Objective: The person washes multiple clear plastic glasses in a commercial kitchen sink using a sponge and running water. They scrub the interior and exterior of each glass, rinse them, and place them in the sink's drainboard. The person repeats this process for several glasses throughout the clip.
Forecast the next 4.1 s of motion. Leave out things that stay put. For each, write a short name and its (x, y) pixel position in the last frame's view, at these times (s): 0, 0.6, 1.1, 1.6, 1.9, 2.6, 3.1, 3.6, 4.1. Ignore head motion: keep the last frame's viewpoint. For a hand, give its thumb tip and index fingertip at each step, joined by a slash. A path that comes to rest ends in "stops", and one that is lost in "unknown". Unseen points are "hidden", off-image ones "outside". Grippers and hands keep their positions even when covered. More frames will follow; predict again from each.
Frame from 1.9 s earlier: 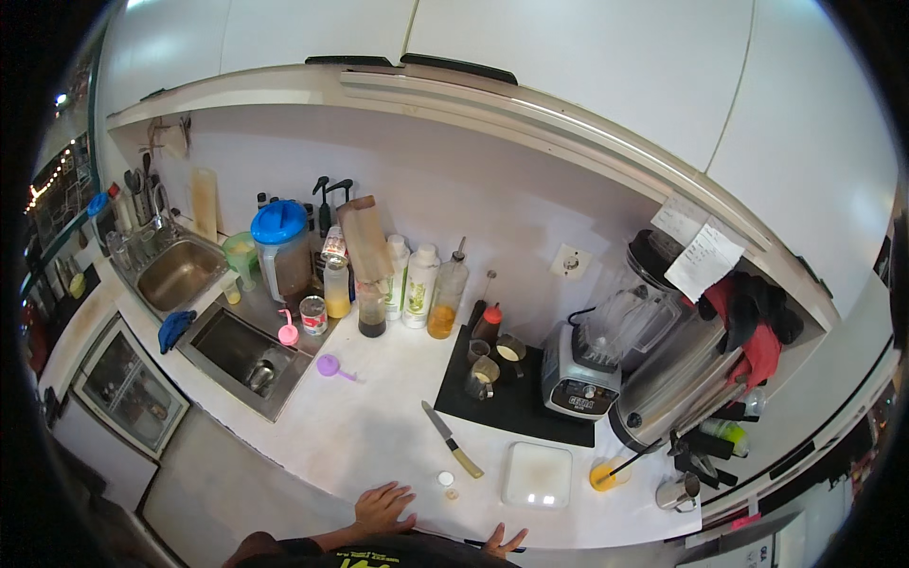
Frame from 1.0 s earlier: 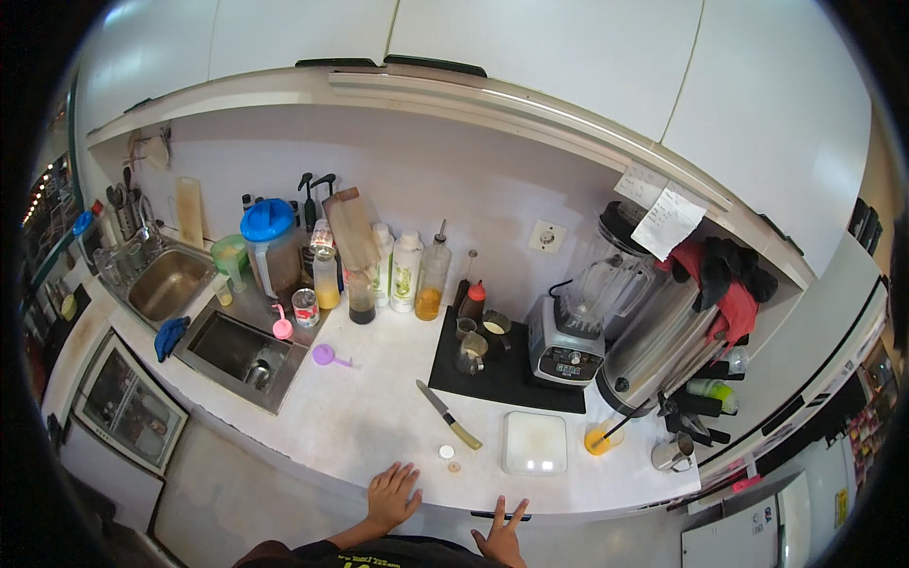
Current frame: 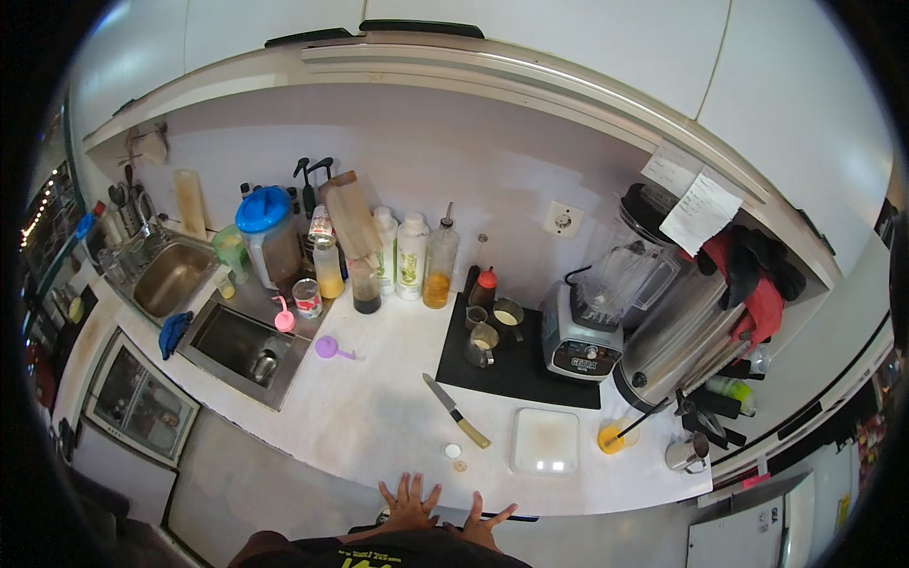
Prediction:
left hand: (439, 518)/(438, 489) (434, 500)/(435, 489) (433, 502)/(435, 488) (436, 505)/(438, 487) (436, 500)/(438, 485) (440, 500)/(440, 480) (443, 495)/(443, 477) (446, 496)/(446, 479) (451, 499)/(450, 483)
right hand: (444, 527)/(481, 496) (452, 518)/(483, 494) (452, 517)/(481, 492) (451, 518)/(479, 490) (476, 521)/(470, 495) (461, 502)/(482, 476) (452, 496)/(473, 470) (443, 499)/(465, 475) (450, 510)/(473, 486)

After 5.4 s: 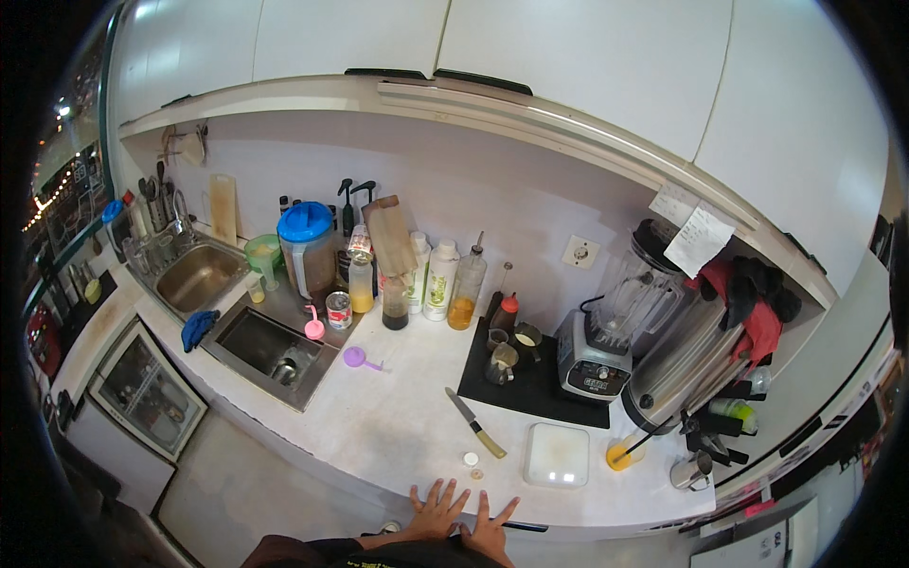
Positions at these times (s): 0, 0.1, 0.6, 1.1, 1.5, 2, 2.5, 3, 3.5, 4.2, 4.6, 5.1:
left hand: (459, 526)/(467, 496) (458, 524)/(467, 496) (448, 518)/(464, 501) (445, 525)/(460, 515) (443, 508)/(456, 492) outside outside outside outside unknown
right hand: (458, 527)/(485, 495) (460, 526)/(487, 494) (453, 533)/(487, 501) (430, 547)/(462, 531) (422, 565)/(445, 560) outside unknown

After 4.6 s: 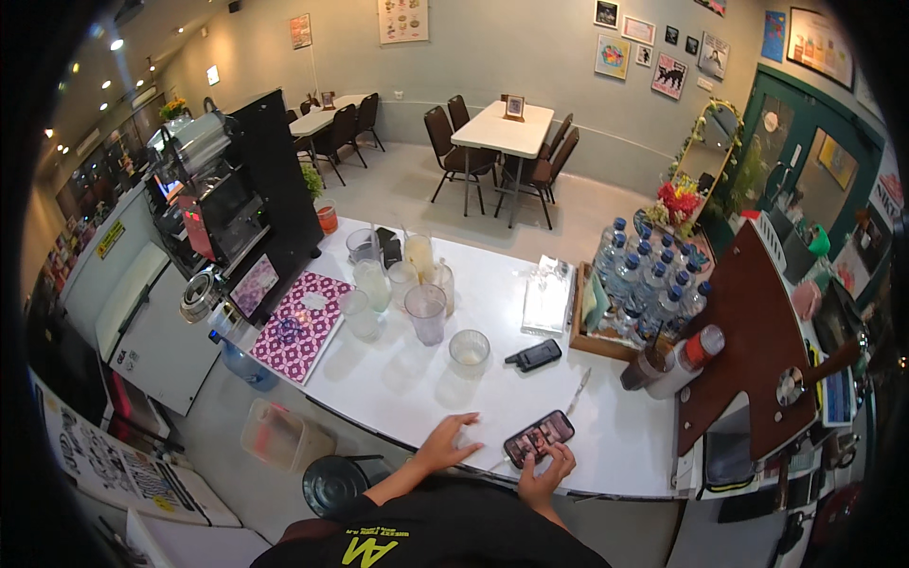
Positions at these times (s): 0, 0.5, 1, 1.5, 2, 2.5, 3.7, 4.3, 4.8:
short ribbed clear glass: (469, 352) (470, 350) (448, 401) (447, 412) (444, 415) (437, 403) outside hidden hidden
frosted clear glass: (361, 315) (363, 316) (427, 373) (435, 381) (436, 383) (425, 367) outside hidden hidden
purple-tinted plastic tumbler: (426, 314) (426, 314) (426, 314) (426, 314) (441, 321) (431, 319) (436, 458) outside outside
clear glass with orange residue: (403, 284) (403, 284) (403, 284) (403, 284) (411, 283) hidden (451, 424) outside outside
left hand: (479, 446)/(474, 412) (382, 329)/(357, 310) (435, 396)/(420, 359) (411, 314)/(406, 294) (431, 303)/(437, 292) (424, 309)/(424, 290) (431, 441)/(426, 431) outside outside
right hand: (533, 458)/(546, 449) (453, 354)/(473, 325) (437, 417)/(428, 369) (438, 429)/(447, 388) (435, 432)/(448, 394) (431, 422)/(436, 375) outside outside unknown

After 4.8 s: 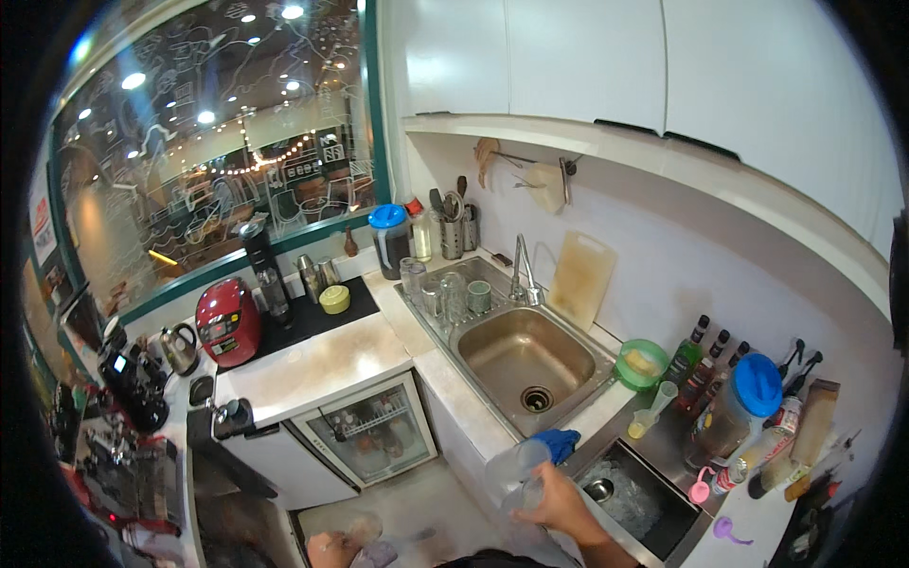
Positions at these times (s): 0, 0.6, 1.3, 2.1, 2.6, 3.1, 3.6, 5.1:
short ribbed clear glass: (523, 497) (534, 361) (532, 362) (519, 351) stops
frosted clear glass: (517, 463) (529, 349) (525, 344) stops
purple-tinted plastic tumbler: (374, 555) (474, 369) (498, 396) (511, 380) stops
clear glass with orange residue: (361, 530) (494, 349) (509, 381) (517, 383) (517, 383) hidden hidden hidden
clear glass with spoon: hidden (457, 353) (483, 389) (492, 399) (497, 405) hidden hidden hidden
metal sink strainer: (535, 399) (535, 399) (535, 399) (543, 410) (545, 410) (548, 374) (453, 399) hidden
cabinet door with black handle: (454, 447) (454, 447) (454, 447) (454, 447) (418, 436) (446, 449) (440, 495) (409, 497)
left hand: (352, 544)/(343, 536) (483, 360)/(481, 354) (498, 388)/(495, 387) (500, 377)/(501, 363) (416, 392)/(404, 381) (417, 396)/(419, 399) (374, 463)/(375, 465) (359, 482)/(359, 481)
right hand: (515, 511)/(535, 474) (526, 378)/(536, 351) (525, 385)/(532, 353) (540, 430)/(545, 424) (550, 422)/(555, 415) (545, 391)/(558, 391) (453, 408)/(469, 410) (453, 404)/(473, 394)

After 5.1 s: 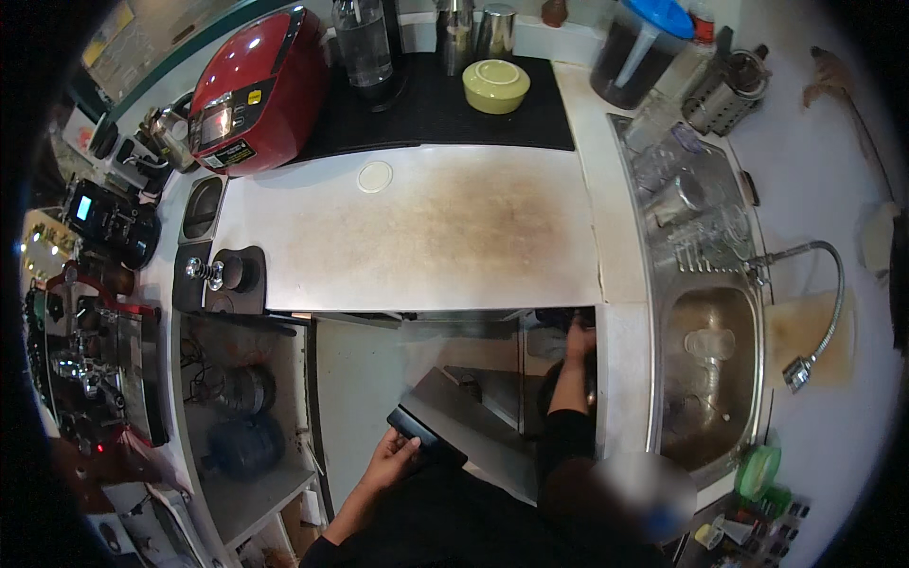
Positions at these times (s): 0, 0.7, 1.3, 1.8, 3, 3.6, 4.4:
metal sink strainer: hidden (701, 473) (670, 401) hidden hidden hidden hidden
cabinet door with black handle: (466, 433) (488, 422) (549, 373) stops
left hand: (418, 441)/(418, 430) (449, 384)/(439, 381) (418, 414)/(413, 410) (375, 490)/(372, 490) outside outside outside
right hand: (580, 316)/(610, 319) (674, 455)/(714, 448) (659, 399)/(678, 392) (446, 399)/(451, 357) (257, 563)/(258, 558) unknown

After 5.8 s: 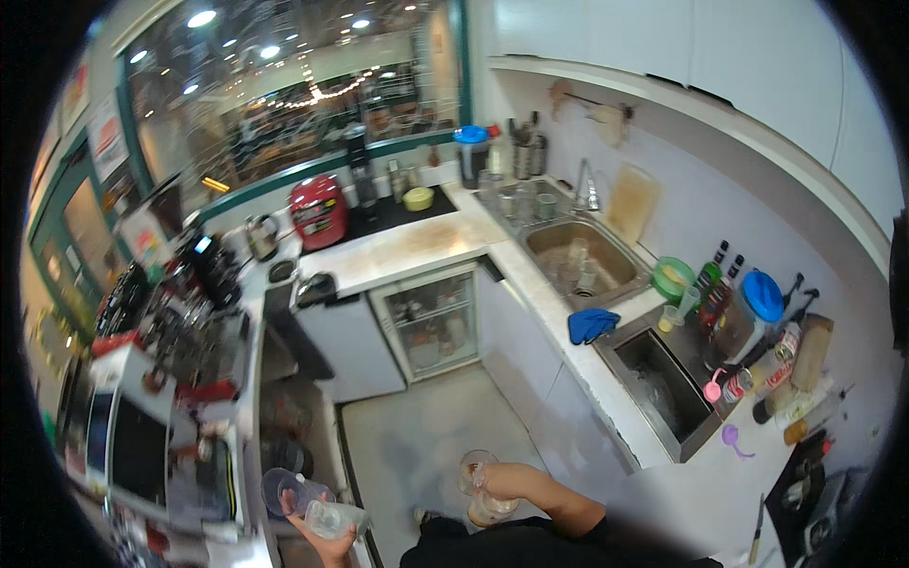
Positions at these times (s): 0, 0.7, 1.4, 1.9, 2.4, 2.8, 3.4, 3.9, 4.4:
purple-tinted plastic cup: (291, 494) (435, 220) (558, 217) (565, 231) (564, 241) stops
glass with cloudy pale drink: (335, 520) (441, 240) (562, 222) (569, 237) (563, 243) (560, 257) (552, 243) stops
glass with yellow drink: (490, 507) (586, 308) (605, 300) (597, 293) (585, 298) (585, 288) (584, 276) stops
clear glass with amber residue: (477, 471) (592, 274) (605, 285) (611, 282) (604, 288) (604, 277) (600, 272) (600, 272) hidden
left hand: (354, 528)/(284, 494) (441, 273)/(435, 239) (560, 256)/(562, 240) (562, 269)/(566, 257) (556, 274)/(564, 259) (549, 284)/(561, 272) (589, 229)/(587, 222) (560, 247)/(560, 245) (554, 210)/(554, 206)
right hand: (483, 490)/(477, 491) (603, 304)/(589, 293) (602, 293)/(605, 300) (600, 293)/(602, 295) (593, 300)/(594, 302) (594, 299)/(597, 293) (580, 299)/(585, 293) (600, 292)/(604, 293) (598, 246)/(599, 252)

